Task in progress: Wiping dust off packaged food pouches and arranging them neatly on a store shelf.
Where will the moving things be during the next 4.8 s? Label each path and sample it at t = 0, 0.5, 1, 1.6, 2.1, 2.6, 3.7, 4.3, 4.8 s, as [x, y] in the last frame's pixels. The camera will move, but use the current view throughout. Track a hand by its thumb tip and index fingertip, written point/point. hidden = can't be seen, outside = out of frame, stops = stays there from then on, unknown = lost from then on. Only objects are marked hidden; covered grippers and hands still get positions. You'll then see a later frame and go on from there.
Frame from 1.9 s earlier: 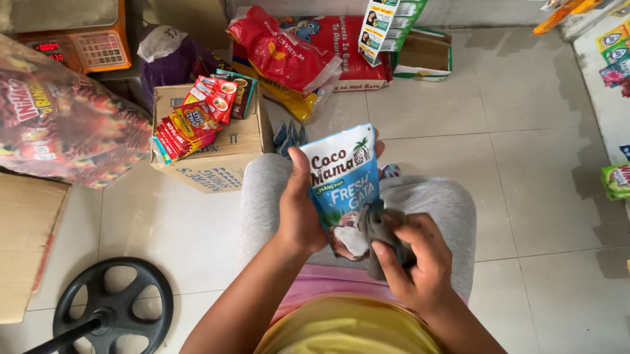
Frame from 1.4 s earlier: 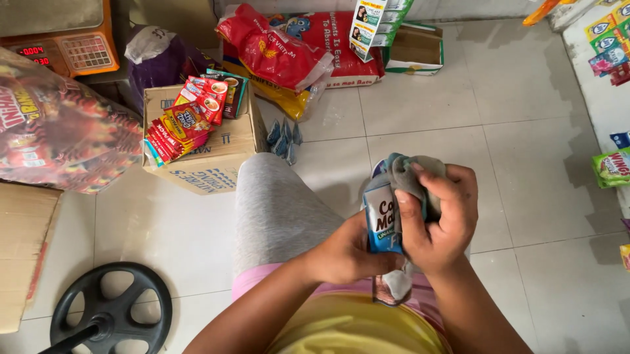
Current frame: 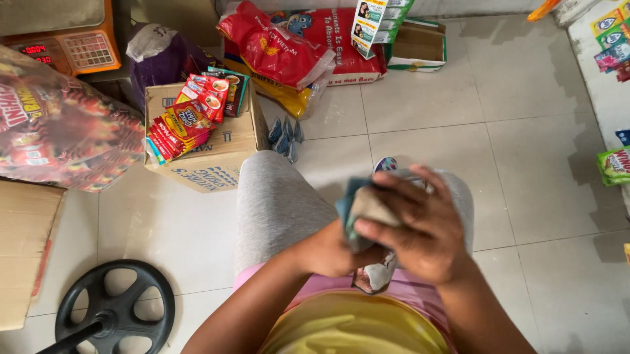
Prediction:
blue and white Coco Mama pouch: [378, 265] [378, 259] [378, 265] [373, 264] [375, 268] [372, 274] [375, 264] [369, 220] [342, 195]
gray and teal cloth: [366, 208] [375, 205] [374, 209] [362, 223] [362, 217] [359, 214] [372, 210] [402, 202] [395, 221]
left hand: [381, 259]/[395, 218] [380, 251]/[395, 220] [381, 256]/[395, 229] [377, 255]/[388, 223] [377, 257]/[390, 226] [376, 259]/[389, 239] [378, 257]/[393, 233] [363, 242]/[380, 211] [334, 219]/[359, 150]
right hand: [382, 219]/[366, 217] [386, 217]/[375, 208] [380, 224]/[376, 213] [375, 233]/[366, 224] [371, 231]/[365, 222] [366, 226]/[361, 218] [378, 223]/[373, 216] [391, 221]/[405, 201] [385, 232]/[398, 212]

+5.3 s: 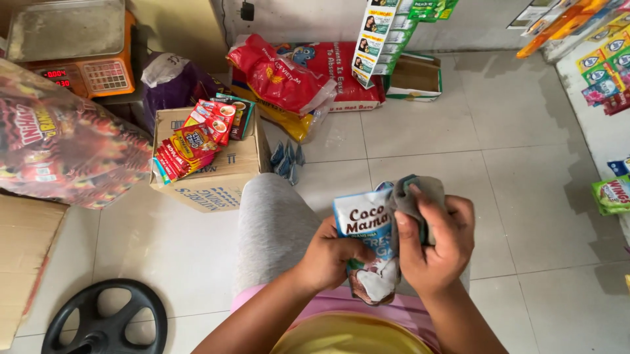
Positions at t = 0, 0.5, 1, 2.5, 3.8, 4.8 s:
blue and white Coco Mama pouch: [370, 246] [367, 243] [377, 267] [378, 246] [381, 256] [370, 243]
gray and teal cloth: [415, 201] [484, 194] [366, 216] [390, 200] [387, 209] [434, 188]
left hand: [365, 258]/[382, 230] [357, 256]/[380, 215] [374, 263]/[387, 235] [370, 258]/[388, 226] [373, 264]/[391, 231] [363, 252]/[379, 212]
right hand: [399, 212]/[416, 193] [464, 205]/[487, 189] [379, 228]/[373, 220] [402, 215]/[401, 210] [397, 224]/[398, 217] [432, 202]/[437, 194]

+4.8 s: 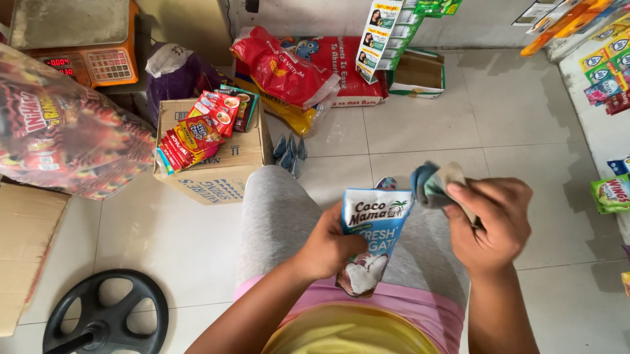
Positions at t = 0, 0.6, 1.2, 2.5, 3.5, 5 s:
blue and white Coco Mama pouch: [373, 240] [382, 241] [382, 244] [385, 256] [385, 246] [377, 178]
gray and teal cloth: [439, 186] [412, 205] [405, 205] [384, 209] [392, 207] [381, 219]
left hand: [366, 249]/[383, 210] [379, 256]/[397, 223] [379, 258]/[397, 225] [385, 255]/[408, 214] [376, 255]/[395, 222] [359, 185]/[382, 159]
right hand: [436, 200]/[442, 191] [417, 212]/[419, 210] [412, 217]/[415, 212] [403, 219]/[402, 214] [402, 219]/[404, 214] [368, 253]/[393, 208]

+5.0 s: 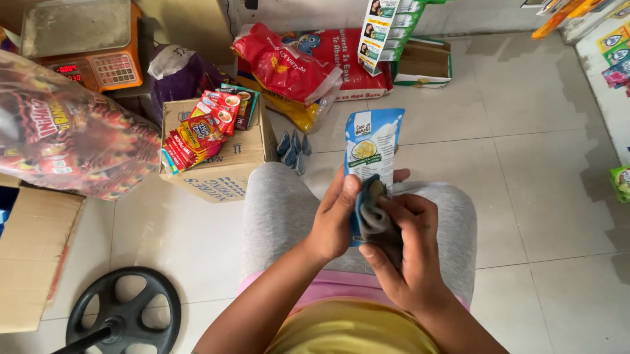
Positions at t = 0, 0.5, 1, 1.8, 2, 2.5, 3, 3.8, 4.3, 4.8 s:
blue and white Coco Mama pouch: [371, 173] [378, 199] [366, 183] [357, 180] [363, 182] [357, 176] [376, 216] [352, 184] [382, 208] [354, 182]
gray and teal cloth: [376, 214] [395, 191] [349, 235] [355, 233] [360, 229] [354, 221] [385, 188] [413, 219] [419, 172] [387, 235]
left hand: [351, 181]/[377, 154] [351, 191]/[387, 169] [324, 171]/[379, 163] [321, 173]/[379, 178] [327, 175]/[385, 177] [326, 174]/[371, 171] [348, 195]/[388, 189] [336, 167]/[366, 163] [366, 192]/[382, 189] [337, 170]/[362, 164]
right hand: [364, 248]/[387, 203] [392, 203]/[402, 180] [357, 251]/[365, 228] [358, 248]/[362, 216] [363, 241]/[362, 210] [359, 238]/[360, 208] [373, 201]/[377, 176] [407, 238]/[416, 211] [409, 184]/[429, 168] [381, 244]/[394, 227]

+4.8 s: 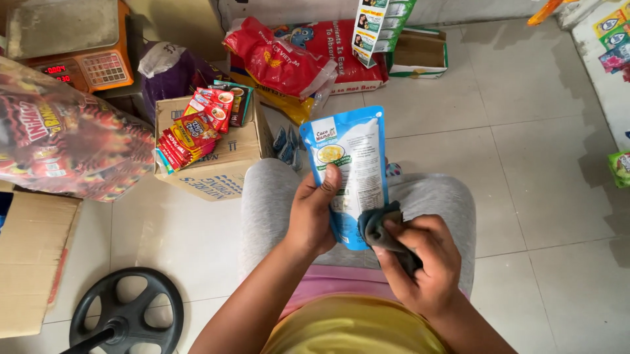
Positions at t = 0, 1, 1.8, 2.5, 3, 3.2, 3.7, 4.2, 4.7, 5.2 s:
blue and white Coco Mama pouch: [350, 179] [376, 192] [375, 226] [377, 228] [375, 232] [387, 249] [367, 220] [375, 229] [375, 212] [351, 194]
gray and teal cloth: [385, 232] [392, 213] [416, 179] [406, 191] [410, 197] [382, 205] [405, 187] [368, 193] [374, 173] [349, 243]
left hand: [332, 167]/[357, 160] [365, 191]/[375, 174] [385, 242]/[393, 197] [383, 241]/[391, 196] [382, 244]/[387, 204] [390, 250]/[398, 212] [373, 232]/[375, 189] [377, 235]/[379, 187] [350, 185]/[386, 169] [311, 155]/[361, 139]
right hand: [379, 241]/[392, 224] [393, 217]/[403, 200] [417, 194]/[422, 181] [416, 207]/[412, 193] [421, 206]/[416, 198] [397, 214]/[390, 207] [419, 194]/[411, 183] [382, 205]/[375, 196] [380, 192]/[381, 173] [364, 257]/[352, 246]

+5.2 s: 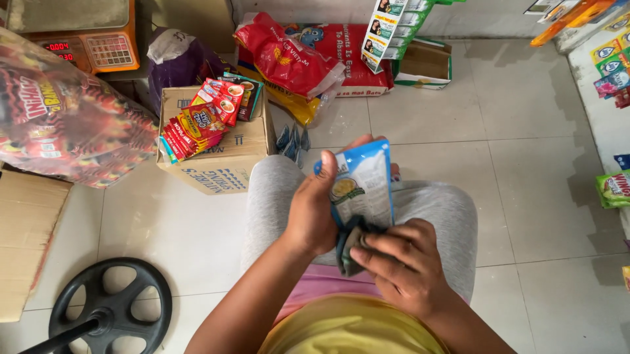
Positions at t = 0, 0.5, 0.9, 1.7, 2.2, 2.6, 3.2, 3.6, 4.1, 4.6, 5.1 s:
blue and white Coco Mama pouch: [362, 197] [374, 233] [352, 186] [363, 193] [347, 179] [387, 231] [361, 202] [371, 217] [380, 231] [351, 193] [358, 199]
gray and teal cloth: [355, 245] [371, 207] [362, 242] [374, 236] [373, 236] [412, 206] [395, 234] [394, 216] [403, 213] [386, 241] [399, 213]
left hand: [328, 154]/[375, 142] [354, 168]/[401, 167] [314, 144]/[357, 128] [328, 156]/[366, 133] [305, 140]/[347, 118] [359, 180]/[398, 190] [324, 154]/[381, 162] [344, 170]/[385, 180] [360, 182]/[397, 196] [308, 147]/[365, 150] [312, 149]/[367, 155]
right hand: [369, 260]/[360, 248] [384, 213]/[374, 206] [379, 251]/[362, 243] [381, 243]/[369, 237] [385, 248]/[375, 242] [408, 215]/[419, 197] [387, 241]/[404, 228] [388, 225]/[410, 211] [396, 223]/[416, 208] [380, 248]/[395, 234] [411, 219]/[401, 198]

